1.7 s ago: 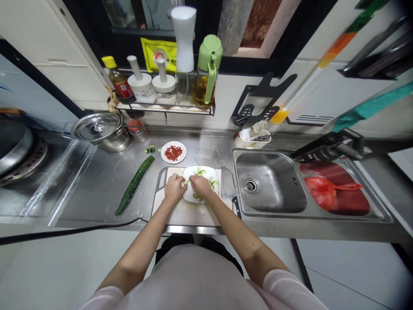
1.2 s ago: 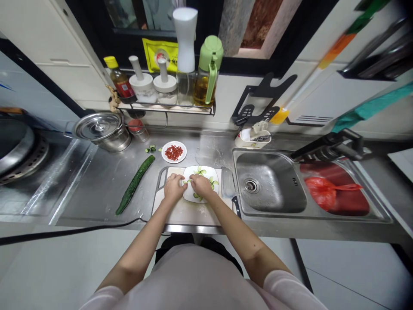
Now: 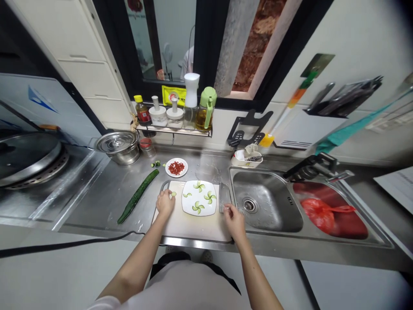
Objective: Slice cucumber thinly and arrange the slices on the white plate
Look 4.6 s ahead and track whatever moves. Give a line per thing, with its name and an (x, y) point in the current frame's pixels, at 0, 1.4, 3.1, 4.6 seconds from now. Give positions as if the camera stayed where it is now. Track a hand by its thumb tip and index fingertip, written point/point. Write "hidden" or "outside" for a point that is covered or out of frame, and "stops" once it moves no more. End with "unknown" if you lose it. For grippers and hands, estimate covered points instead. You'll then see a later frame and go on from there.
thin round cucumber slice: (174, 195) (193, 189) (188, 194) (186, 194)
left hand: (173, 196)/(172, 193) (194, 187)/(191, 192) (189, 192)/(187, 192) (185, 192)/(184, 192)
right hand: (226, 208)/(223, 206) (195, 191)/(193, 192) (191, 195)/(189, 197) (190, 194)/(190, 196)

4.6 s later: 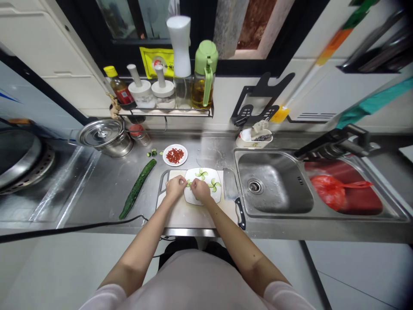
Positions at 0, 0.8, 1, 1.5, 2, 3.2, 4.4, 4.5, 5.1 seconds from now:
left hand: (186, 182)/(185, 182) (187, 186)/(186, 184) (187, 186)/(186, 184) (186, 186)/(185, 183) (177, 193)/(176, 191) (175, 200)/(174, 194) (175, 197)/(175, 193) (174, 197)/(175, 194) (178, 195)/(178, 193)
right hand: (193, 184)/(193, 186) (193, 186)/(193, 188) (193, 186)/(193, 188) (193, 186)/(194, 188) (229, 197)/(229, 202) (214, 185)/(215, 189) (176, 154)/(174, 154) (176, 155)/(174, 153) (178, 153)/(177, 155)

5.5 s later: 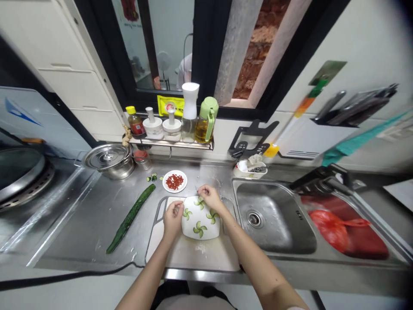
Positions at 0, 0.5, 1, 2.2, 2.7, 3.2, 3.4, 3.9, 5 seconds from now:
small red chili piece: (198, 193) (202, 201) (200, 202) stops
left hand: (182, 204)/(183, 203) (194, 200)/(194, 199) (197, 201)/(196, 200) (199, 201)/(197, 200) (196, 197)/(194, 197) (179, 217)/(176, 213) (179, 220)/(176, 215) (178, 222)/(176, 218) (175, 224)/(173, 221)
right hand: (199, 192)/(198, 192) (203, 201)/(202, 202) (201, 201)/(201, 203) (203, 201)/(202, 200) (207, 198)/(205, 197) (222, 203)/(221, 203) (215, 201)/(214, 202) (184, 185)/(182, 185) (174, 181)/(172, 181)

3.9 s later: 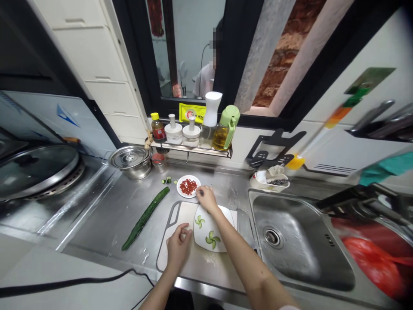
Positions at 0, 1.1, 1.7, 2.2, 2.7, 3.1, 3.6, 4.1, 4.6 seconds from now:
small red chili piece: hidden (187, 186) (217, 220) (228, 228) stops
left hand: (190, 230)/(188, 225) (187, 231)/(185, 227) (201, 228)/(199, 225) (217, 224)/(217, 224) (223, 225)/(222, 225) stops
right hand: (198, 192)/(196, 192) (187, 186)/(186, 187) (218, 220)/(216, 220) (231, 229)/(228, 229) (229, 229)/(227, 229) (228, 229)/(226, 229) (229, 229)/(227, 229) (227, 227)/(226, 229) (231, 226)/(229, 227)

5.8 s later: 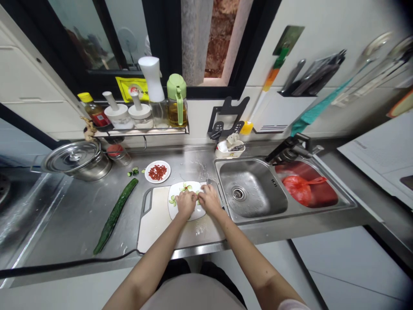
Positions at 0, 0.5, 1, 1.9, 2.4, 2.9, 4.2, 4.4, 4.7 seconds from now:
small red chili piece: hidden hidden hidden hidden hidden (160, 170) (189, 206) (188, 210) (187, 211)
left hand: (196, 195)/(196, 197) (196, 195)/(196, 197) (193, 194)/(194, 194) (166, 216)/(169, 214) (161, 216)/(164, 214) (158, 215)/(161, 213) (174, 206)/(175, 206) (178, 209)/(178, 208) (182, 209)/(181, 209)
right hand: (199, 197)/(198, 197) (201, 195)/(200, 196) (204, 193)/(202, 194) (183, 179)/(181, 180) (163, 173)/(161, 173) (160, 170)/(159, 172) (191, 203)/(190, 205) (191, 210)/(189, 211) (190, 211)/(188, 212)

